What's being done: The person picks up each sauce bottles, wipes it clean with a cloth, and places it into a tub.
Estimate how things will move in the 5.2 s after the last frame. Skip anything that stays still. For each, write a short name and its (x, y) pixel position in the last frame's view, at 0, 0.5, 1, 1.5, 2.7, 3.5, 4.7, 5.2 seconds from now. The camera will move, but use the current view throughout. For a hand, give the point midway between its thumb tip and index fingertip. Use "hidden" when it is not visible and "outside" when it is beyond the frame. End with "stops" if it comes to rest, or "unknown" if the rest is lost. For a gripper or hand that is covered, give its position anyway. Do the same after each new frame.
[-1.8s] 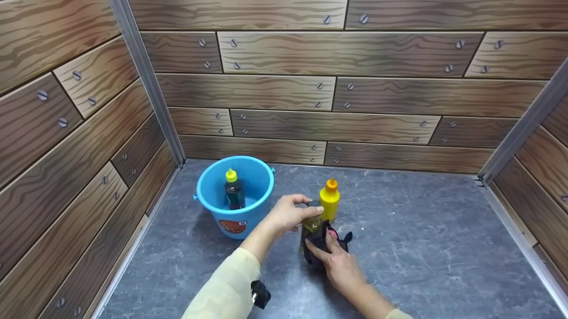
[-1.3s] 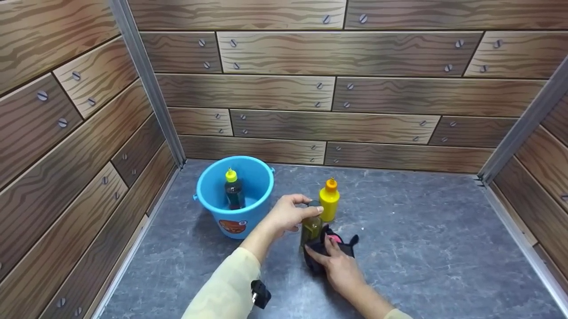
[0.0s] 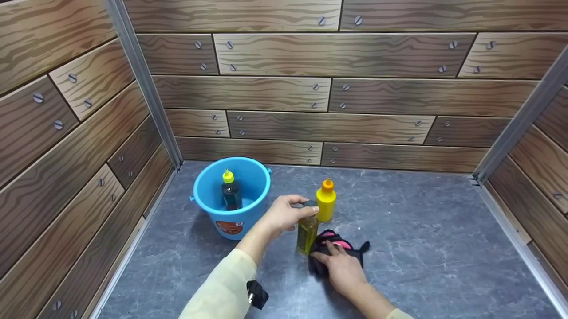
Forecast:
black and pink cloth: (336, 251) (345, 247) (347, 245) (346, 247) (348, 233) (330, 232) (319, 234) (319, 238)
right hand: (328, 261) (343, 253) (349, 251) (350, 252) (355, 238) (331, 239) (319, 241) (318, 247)

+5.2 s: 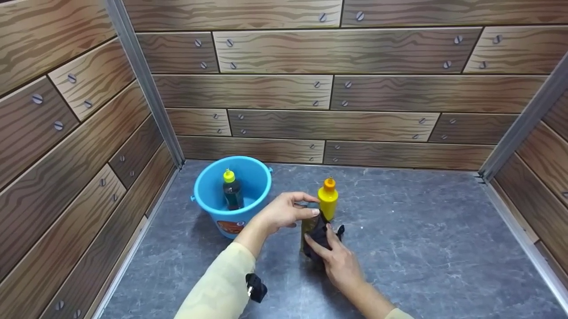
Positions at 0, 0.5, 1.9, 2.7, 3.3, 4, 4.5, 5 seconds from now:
black and pink cloth: (320, 237) (322, 241) (331, 250) (334, 251) (340, 250) (345, 244) (341, 232) (326, 231)
right hand: (320, 246) (321, 250) (321, 261) (323, 262) (332, 263) (347, 249) (347, 240) (329, 240)

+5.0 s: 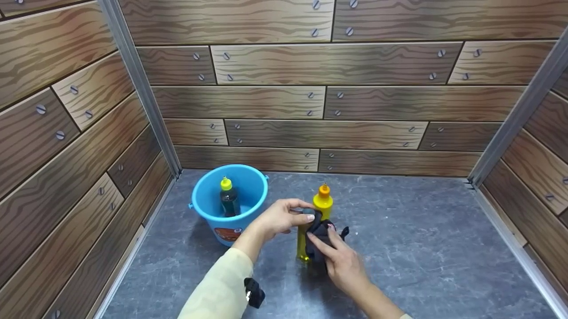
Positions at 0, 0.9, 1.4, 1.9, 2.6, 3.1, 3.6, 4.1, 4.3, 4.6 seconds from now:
black and pink cloth: (321, 237) (316, 237) (317, 240) (319, 245) (320, 248) (321, 249) (323, 252) (328, 254) (329, 255) (335, 256)
right hand: (324, 245) (317, 247) (317, 251) (317, 255) (318, 257) (317, 257) (315, 262) (318, 267) (318, 267) (325, 267)

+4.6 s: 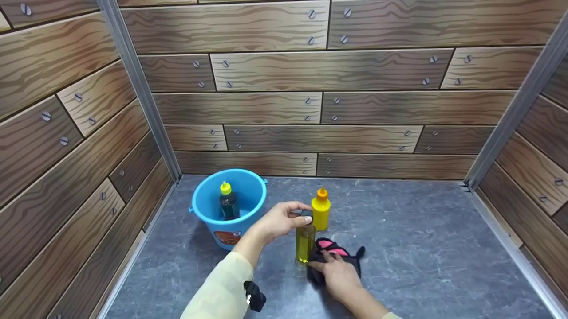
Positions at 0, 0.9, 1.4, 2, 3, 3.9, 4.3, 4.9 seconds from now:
black and pink cloth: (334, 259) (339, 250) (338, 249) (339, 244) (326, 236) (314, 237) (314, 240) (319, 250)
right hand: (324, 269) (341, 255) (342, 253) (344, 250) (329, 246) (315, 247) (316, 252) (315, 259)

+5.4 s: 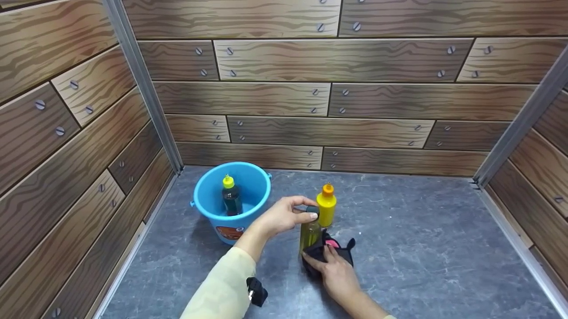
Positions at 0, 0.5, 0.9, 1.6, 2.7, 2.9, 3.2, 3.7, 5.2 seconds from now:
black and pink cloth: (328, 252) (331, 253) (334, 256) (339, 250) (331, 231) (327, 230) (324, 231) (320, 230) (319, 240)
right hand: (319, 263) (320, 266) (322, 268) (337, 257) (332, 242) (329, 242) (327, 243) (322, 241) (320, 253)

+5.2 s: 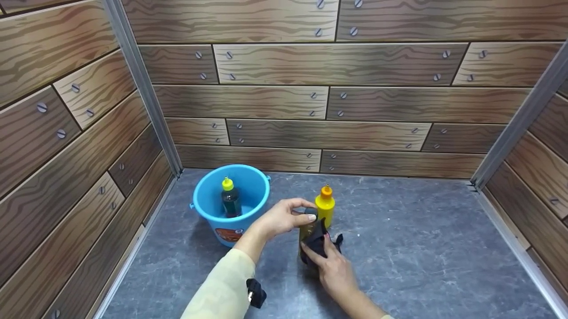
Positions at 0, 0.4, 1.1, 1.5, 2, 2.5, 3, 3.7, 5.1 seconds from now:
black and pink cloth: (318, 242) (319, 244) (327, 254) (329, 256) (334, 258) (341, 256) (340, 253) (338, 249) (331, 233)
right hand: (318, 254) (317, 255) (317, 264) (319, 267) (325, 269) (335, 265) (340, 262) (339, 259) (332, 245)

